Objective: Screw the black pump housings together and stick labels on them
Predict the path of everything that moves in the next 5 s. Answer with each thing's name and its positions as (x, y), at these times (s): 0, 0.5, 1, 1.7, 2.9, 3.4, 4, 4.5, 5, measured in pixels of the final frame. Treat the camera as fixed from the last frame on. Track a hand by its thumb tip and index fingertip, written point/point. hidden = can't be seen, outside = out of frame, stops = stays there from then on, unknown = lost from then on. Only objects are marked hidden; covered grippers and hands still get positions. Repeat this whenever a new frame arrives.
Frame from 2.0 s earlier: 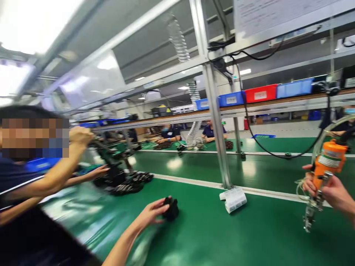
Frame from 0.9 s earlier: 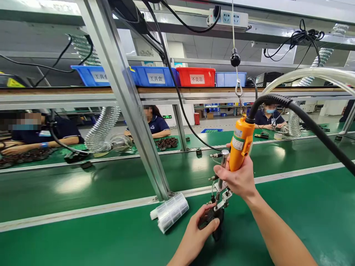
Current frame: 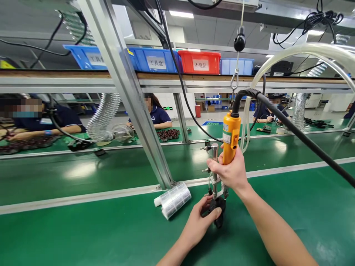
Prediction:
orange electric screwdriver: (230, 146) (282, 139) (240, 153) (227, 155) (248, 143) (242, 148) (235, 151) (250, 154) (238, 155)
black pump housing: (216, 212) (219, 213) (222, 219) (220, 221) (218, 219) (219, 222) (218, 223) (221, 219) (221, 219)
left hand: (220, 208)/(218, 198) (229, 228)/(222, 199) (233, 231)/(228, 204) (233, 230)/(229, 205) (213, 221)/(214, 203) (216, 221)/(217, 203) (216, 223)/(216, 204) (229, 230)/(224, 206) (227, 231)/(224, 210)
right hand: (206, 162)/(222, 154) (248, 155)/(262, 136) (211, 174)/(227, 147) (197, 180)/(215, 163) (220, 162)/(234, 142) (213, 170)/(229, 154) (210, 171)/(226, 155) (219, 179)/(233, 151) (205, 185)/(222, 156)

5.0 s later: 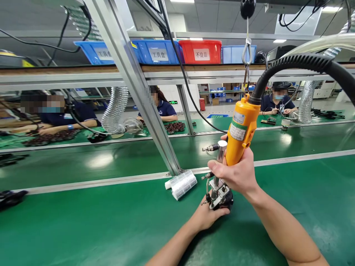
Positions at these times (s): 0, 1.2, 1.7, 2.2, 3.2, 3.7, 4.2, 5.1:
orange electric screwdriver: (237, 142) hidden hidden hidden (232, 143) (271, 132) (251, 141) (222, 154)
black pump housing: (223, 201) (215, 173) stops
black pump housing: hidden (45, 226) (64, 230) (217, 206) (219, 206) (219, 205) (224, 208) (222, 211)
left hand: (229, 211)/(226, 194) (162, 186)/(165, 181) (76, 219)/(75, 216) (221, 203)/(218, 199) (220, 199)/(219, 197) (218, 206)/(214, 187) (231, 213)/(229, 197) (232, 215)/(228, 200)

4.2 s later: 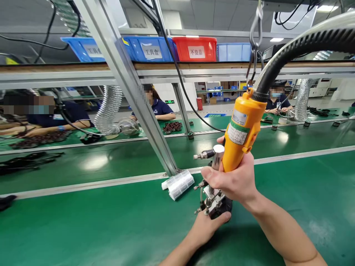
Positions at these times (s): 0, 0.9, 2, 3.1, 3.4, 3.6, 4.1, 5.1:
orange electric screwdriver: (249, 140) (214, 155) (243, 136) (279, 127) (235, 140) (225, 144) (209, 148) (239, 142)
left hand: (228, 212)/(226, 196) (229, 214)/(226, 199) (220, 209)/(217, 191) (227, 219)/(221, 195) (228, 216)/(222, 194) (228, 217)/(222, 194) (228, 217)/(224, 192) (226, 225)/(221, 195)

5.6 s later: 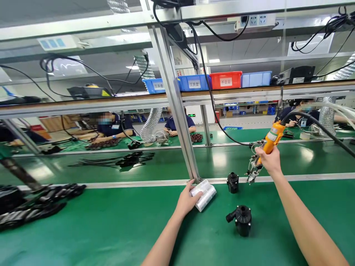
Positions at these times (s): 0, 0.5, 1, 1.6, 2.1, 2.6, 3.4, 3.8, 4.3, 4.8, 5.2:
orange electric screwdriver: (270, 144) (266, 153) stops
black pump housing: (233, 183) (233, 183) (233, 183) (233, 183) (233, 183) (233, 183) (216, 200) (205, 192) stops
curled sheet of white labels: (204, 195) (211, 194) (213, 198) (212, 195) (210, 195) (210, 198) (201, 195) stops
small white label: hidden hidden hidden hidden (208, 172) (208, 173) (211, 168) (212, 166) (212, 167) (212, 167) (216, 162)
small white label: hidden hidden hidden hidden hidden (208, 190) (210, 192) (212, 193) (208, 196) (204, 194) (205, 197)
left hand: (201, 192)/(196, 181) (211, 192)/(207, 183) (210, 193)/(206, 185) (214, 193)/(208, 180) (207, 189)/(208, 191) (209, 191)/(209, 191) (227, 212)/(215, 183) (216, 206)/(202, 179) (217, 205)/(203, 180) (215, 205)/(201, 179) (216, 208)/(201, 181)
right hand: (256, 148)/(263, 147) (229, 173)/(223, 164) (214, 191)/(214, 189) (216, 186)/(216, 187) (215, 189)/(211, 176) (213, 188)/(212, 175) (220, 179)/(228, 152) (212, 187)/(215, 172) (210, 191)/(213, 174) (211, 191)/(212, 173) (210, 193)/(216, 168)

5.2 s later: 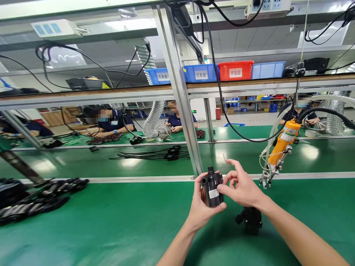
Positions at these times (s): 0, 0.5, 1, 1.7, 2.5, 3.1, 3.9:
black pump housing: (212, 189) (240, 166) (248, 159) hidden hidden hidden hidden
black pump housing: (252, 219) (252, 219) (234, 201) (212, 187) stops
small white label: (225, 157) (245, 151) (236, 162) (214, 189) stops
left hand: (226, 205)/(209, 176) (243, 234)/(236, 192) (237, 205)/(230, 185) (224, 198)/(209, 174) stops
right hand: (219, 189)/(224, 163) (241, 172)/(246, 154) (248, 166)/(257, 153) (215, 184)/(220, 189) stops

